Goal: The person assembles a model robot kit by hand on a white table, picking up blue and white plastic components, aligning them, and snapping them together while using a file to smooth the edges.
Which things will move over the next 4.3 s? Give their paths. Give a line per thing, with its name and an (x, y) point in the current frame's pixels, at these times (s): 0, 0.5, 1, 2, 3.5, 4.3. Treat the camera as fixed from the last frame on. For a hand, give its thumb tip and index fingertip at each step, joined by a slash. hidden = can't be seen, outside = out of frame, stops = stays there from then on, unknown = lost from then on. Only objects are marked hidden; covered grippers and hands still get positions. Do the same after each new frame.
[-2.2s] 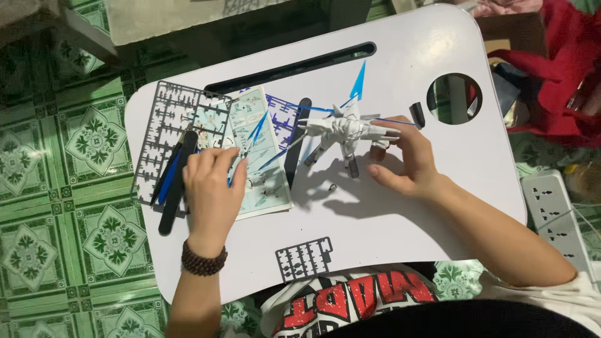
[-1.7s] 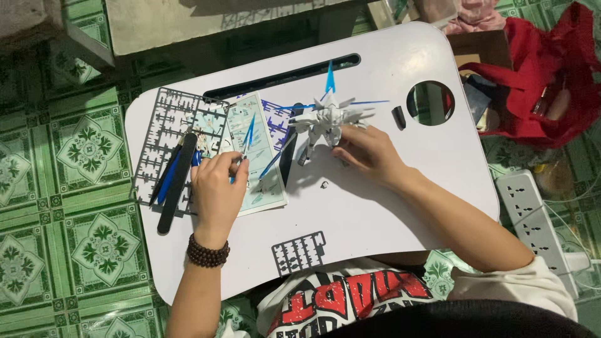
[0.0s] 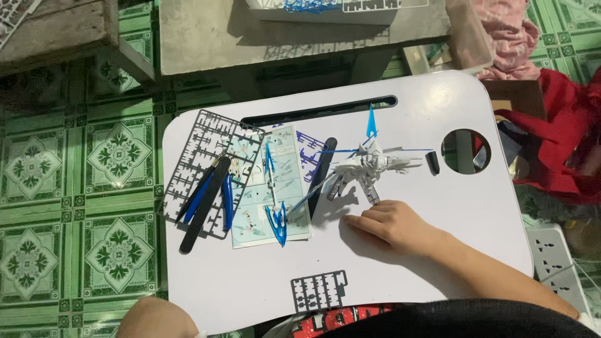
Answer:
blue and white model spear: (273, 192) (273, 192) (273, 192) (273, 192) (270, 188) (263, 185)

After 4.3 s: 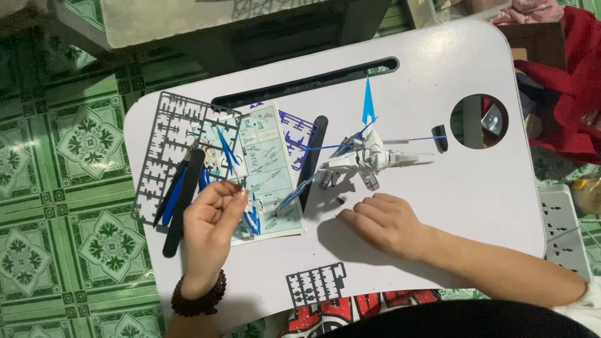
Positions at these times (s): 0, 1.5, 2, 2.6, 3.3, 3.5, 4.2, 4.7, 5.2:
blue and white model spear: (240, 185) (243, 185) (328, 257) (323, 238) (307, 243) (308, 248) (312, 247) (311, 234) (307, 226)
left hand: (244, 196)/(244, 200) (241, 197)/(242, 193) (322, 271)/(324, 269) (316, 245)/(323, 238) (309, 245)/(317, 234) (315, 250)/(317, 236) (318, 246)/(322, 234) (274, 240)/(295, 222) (274, 226)/(286, 230)
right hand: (348, 217)/(345, 214) (328, 207)/(325, 208) (342, 321)/(321, 274) (360, 276)/(361, 283) (354, 254)/(348, 268) (356, 254)/(345, 267) (359, 258)/(343, 265) (356, 246)/(337, 246) (361, 253)/(340, 235)

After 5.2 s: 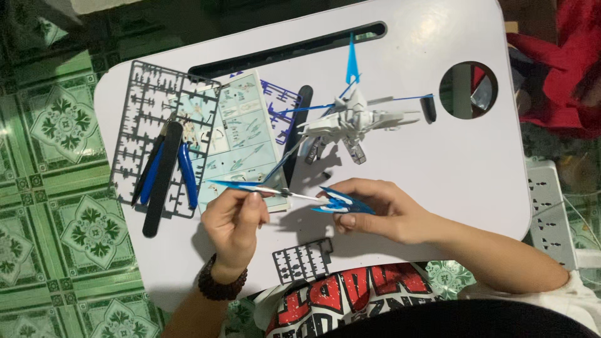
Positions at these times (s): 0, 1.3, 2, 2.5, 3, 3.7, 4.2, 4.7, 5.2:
blue and white model spear: (289, 194) (300, 198) (274, 207) (268, 209) (269, 201) (264, 195) (265, 185) (264, 189) (269, 190)
left hand: (254, 195)/(268, 200) (262, 215)/(265, 204) (245, 195)/(264, 190) (239, 206)/(257, 197) (241, 197)/(269, 190) (244, 191)/(271, 184) (206, 175)/(246, 175) (200, 181)/(216, 176) (217, 185)/(220, 179)
right hand: (344, 219)/(323, 202) (392, 183)/(355, 172) (343, 227)/(331, 216) (352, 213)/(342, 214) (347, 200)/(338, 210) (339, 206)/(338, 219) (340, 199)/(336, 215) (342, 196)/(336, 213) (342, 193)/(339, 211)

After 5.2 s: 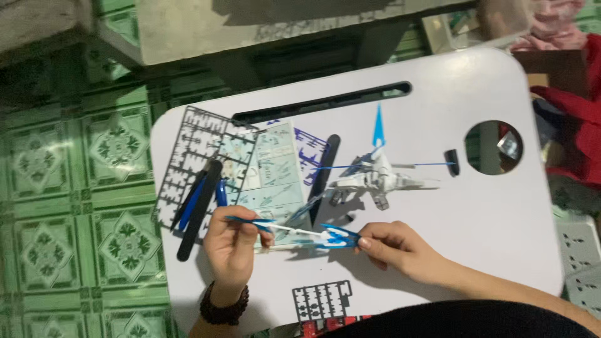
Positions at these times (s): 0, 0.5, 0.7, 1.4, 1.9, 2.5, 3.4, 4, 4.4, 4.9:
blue and white model spear: (293, 231) (291, 230) (293, 231) (289, 230) (321, 278) (333, 283) (328, 289) (333, 285) (238, 252) (230, 216)
left hand: (248, 224)/(250, 218) (248, 226)/(248, 219) (247, 223)/(249, 216) (248, 225)/(251, 214) (314, 259)/(326, 264) (330, 268)/(340, 275) (327, 268)/(335, 276) (328, 272)/(338, 278) (219, 229)/(239, 221) (212, 182)/(224, 171)
right hand: (362, 240)/(357, 257) (361, 239)/(357, 253) (362, 240)/(358, 255) (360, 244)/(354, 257) (355, 264)/(344, 254) (365, 252)/(361, 254) (371, 247)/(362, 244) (382, 241)/(382, 246) (428, 225)/(429, 227) (540, 79)/(535, 82)

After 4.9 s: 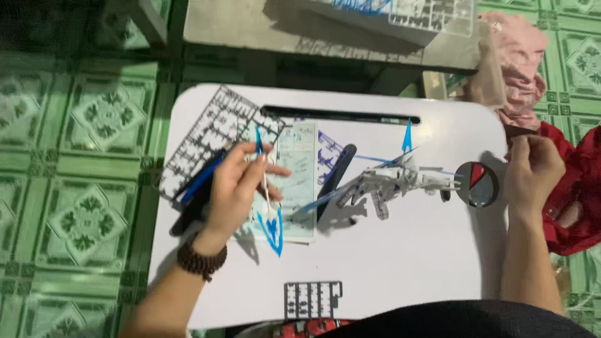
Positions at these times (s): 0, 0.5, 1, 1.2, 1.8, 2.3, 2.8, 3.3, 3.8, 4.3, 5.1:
blue and white model spear: (268, 192) (273, 196) (284, 203) (278, 197) (272, 193) (283, 203) (281, 199) (279, 197) (279, 200) (277, 203) (284, 203)
left hand: (262, 157)/(270, 151) (266, 169)/(277, 164) (272, 179)/(278, 163) (276, 171)/(273, 152) (274, 168)/(263, 148) (280, 184)/(271, 151) (278, 178)/(272, 146) (277, 178)/(270, 143) (278, 183)/(276, 150) (277, 185)/(279, 156) (281, 185)/(291, 168)
right hand: (522, 137)/(518, 139) (538, 141)/(529, 145) (524, 168)/(516, 170) (534, 195)/(542, 166) (456, 201)/(466, 186) (513, 136)/(505, 131) (479, 88)/(473, 102) (445, 80)/(447, 68) (447, 82)/(452, 70) (448, 84)/(451, 81) (446, 86)/(450, 99)

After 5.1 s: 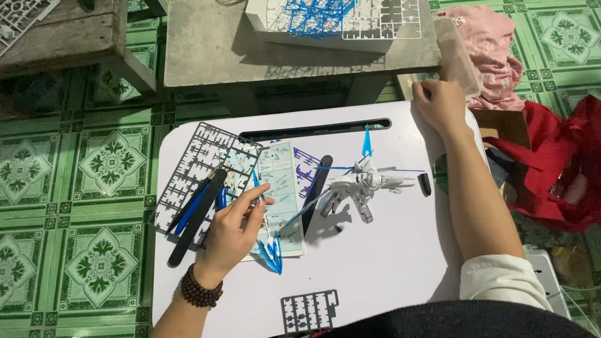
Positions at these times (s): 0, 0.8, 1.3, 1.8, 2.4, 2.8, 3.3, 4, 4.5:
blue and white model spear: (266, 223) (260, 220) (258, 215) (257, 218) (255, 214) (257, 214) (254, 217) (253, 213) (256, 212)
left hand: (261, 205)/(269, 187) (248, 204)/(247, 177) (245, 202)/(222, 164) (246, 200)/(248, 174) (247, 199)/(246, 181) (250, 198)/(251, 182) (248, 198)/(251, 181) (242, 196)/(247, 178) (249, 198)/(249, 178)

